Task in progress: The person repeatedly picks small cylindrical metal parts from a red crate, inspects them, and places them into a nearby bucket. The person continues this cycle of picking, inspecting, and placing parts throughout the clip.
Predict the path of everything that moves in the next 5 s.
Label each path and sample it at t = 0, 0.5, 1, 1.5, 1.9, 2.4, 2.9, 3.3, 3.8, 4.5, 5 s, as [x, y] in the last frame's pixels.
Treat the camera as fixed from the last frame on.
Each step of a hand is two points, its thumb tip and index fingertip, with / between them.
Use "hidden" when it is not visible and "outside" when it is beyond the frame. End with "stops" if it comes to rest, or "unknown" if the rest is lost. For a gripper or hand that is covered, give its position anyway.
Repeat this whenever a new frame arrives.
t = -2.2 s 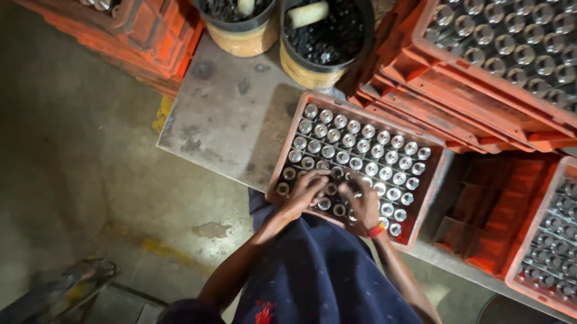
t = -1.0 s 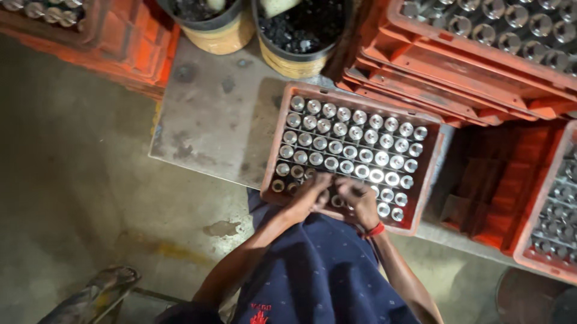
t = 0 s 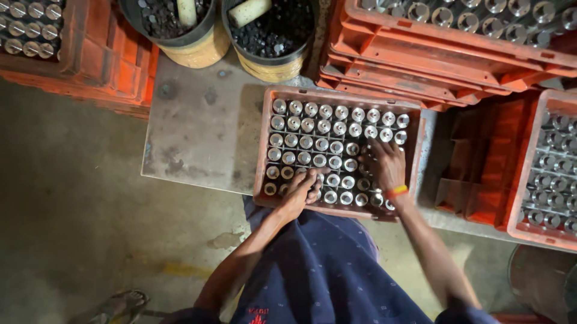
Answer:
handful of small black caps: [313, 187] [313, 187] [313, 188] [308, 186] [314, 185] [315, 183] [320, 188] [301, 177] hidden hidden hidden
handful of small black caps: hidden hidden hidden hidden hidden hidden hidden hidden hidden [266, 40] [318, 184]
left hand: [315, 172]/[327, 172] [312, 177]/[321, 176] [321, 175]/[328, 175] [305, 173]/[310, 174] [313, 171]/[324, 163] [312, 173]/[315, 170] [324, 178]/[328, 167] [304, 161]/[308, 162] [281, 35]/[283, 26] [263, 9]/[271, 27] [320, 166]/[325, 179]
right hand: [367, 157]/[371, 146] [387, 158]/[389, 152] [360, 169]/[367, 156] [390, 140]/[388, 134] [369, 151]/[376, 144] [377, 136]/[371, 130] [332, 181]/[328, 173] [361, 138]/[356, 132] [365, 137]/[371, 127] [361, 161]/[362, 154] [326, 174]/[325, 166]

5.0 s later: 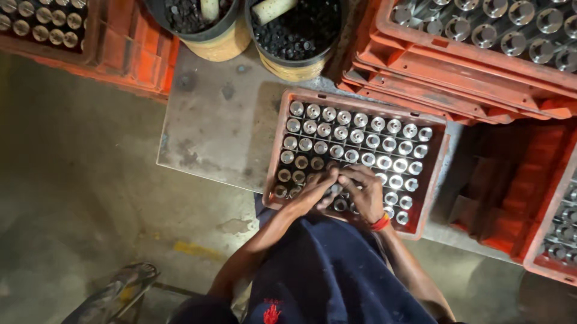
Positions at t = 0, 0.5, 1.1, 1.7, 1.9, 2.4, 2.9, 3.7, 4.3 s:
handful of small black caps: [330, 188] [309, 186] [322, 184] [310, 184] [314, 185] [311, 179] [315, 178] [309, 179] [315, 184]
left hand: [334, 171]/[337, 184] [306, 167]/[317, 165] [329, 174]/[332, 160] [307, 165]/[314, 171] [310, 163]/[323, 164] [305, 161]/[314, 165] [317, 165]/[322, 168] [309, 168]/[317, 164] [312, 165]/[319, 171]
right hand: [340, 180]/[339, 172] [371, 141]/[370, 133] [340, 172]/[340, 159] [345, 133]/[342, 129] [344, 147]/[350, 135] [337, 132]/[334, 127] [322, 177]/[319, 170] [323, 155]/[322, 145] [414, 128]/[413, 126]

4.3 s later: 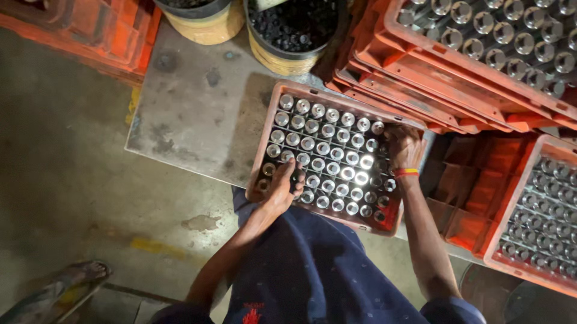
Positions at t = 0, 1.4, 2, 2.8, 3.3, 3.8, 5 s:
handful of small black caps: [294, 181] [310, 180] [299, 181] [301, 176] [305, 179] [289, 175] [262, 199]
left hand: [293, 161]/[299, 168] [309, 163]/[321, 158] [298, 165]/[304, 167] [297, 161]/[306, 161] [311, 169]/[318, 162] [267, 152]/[303, 148] [234, 178]/[278, 166]
right hand: [391, 133]/[390, 131] [351, 152]/[354, 144] [365, 122]/[360, 116] [352, 118]/[351, 115] [322, 170]/[320, 154] [336, 112]/[332, 106] [326, 107]/[323, 102]

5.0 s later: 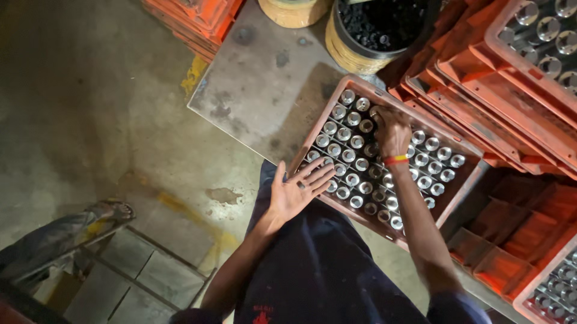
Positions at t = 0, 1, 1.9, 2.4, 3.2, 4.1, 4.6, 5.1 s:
cream plastic cylindrical tapping rod: outside outside outside outside [378, 197] [425, 238] [430, 250] [441, 230]
left hand: [280, 159]/[323, 159] [311, 137]/[339, 143] [312, 118]/[319, 112] outside [359, 191]/[359, 191] [325, 115]/[315, 118] stops
right hand: [382, 114]/[380, 109] [361, 158]/[366, 153] [366, 109]/[369, 98] [406, 207]/[411, 202] [383, 209]/[400, 181] [427, 239]/[456, 232] [423, 247]/[445, 251] [433, 230]/[451, 231]

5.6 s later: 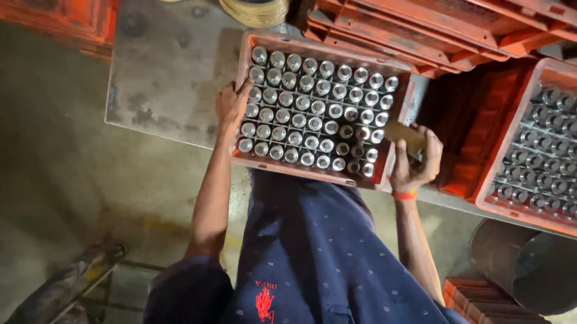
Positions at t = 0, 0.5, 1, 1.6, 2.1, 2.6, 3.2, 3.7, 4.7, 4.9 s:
cream plastic cylindrical tapping rod: [406, 137] [405, 123] [405, 111] [418, 76] [413, 77] [366, 69] [378, 98] [372, 115] [355, 156] [343, 169]
left hand: [252, 80]/[243, 90] [252, 79]/[244, 89] [253, 79]/[244, 90] [253, 79]/[246, 93] [255, 80]/[247, 90] [263, 84]/[254, 95] [261, 81]/[253, 92] stops
right hand: [401, 141]/[421, 133] [398, 125]/[413, 117] [396, 108]/[410, 95] [415, 80]/[439, 65] [410, 74]/[433, 55] [362, 68]/[374, 49] [375, 101]/[391, 85] [368, 116]/[380, 101] [351, 159]/[359, 143] [341, 170]/[342, 164]

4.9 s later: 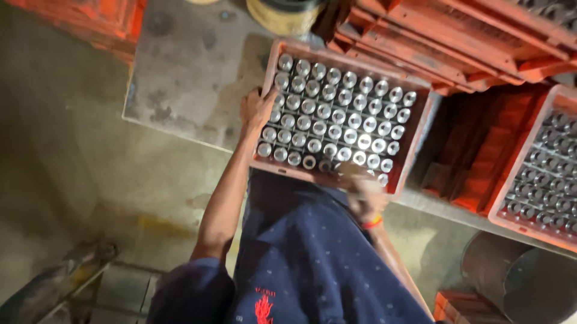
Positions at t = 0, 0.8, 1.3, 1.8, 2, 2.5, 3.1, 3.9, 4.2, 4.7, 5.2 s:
cream plastic cylindrical tapping rod: [356, 178] [354, 152] [343, 149] [357, 123] [352, 131] [351, 117] [357, 98] [338, 69] [319, 63] [341, 73] [329, 95]
left hand: [279, 85]/[268, 94] [286, 85]/[275, 93] [288, 86]/[278, 94] [285, 89]/[276, 97] [285, 90]/[276, 97] [284, 89]/[276, 97] [283, 91]/[274, 98] [283, 88]/[277, 100] [280, 83]/[277, 97] [277, 77]/[281, 96] [278, 79]/[281, 90]
right hand: [354, 179]/[356, 173] [355, 160]/[364, 149] [342, 156]/[350, 145] [352, 124]/[362, 112] [349, 134]/[358, 117] [352, 123]/[363, 106] [359, 96]/[370, 77] [332, 68]/[340, 56] [313, 63]/[317, 46] [341, 74]/[357, 57] [324, 101]/[333, 86]

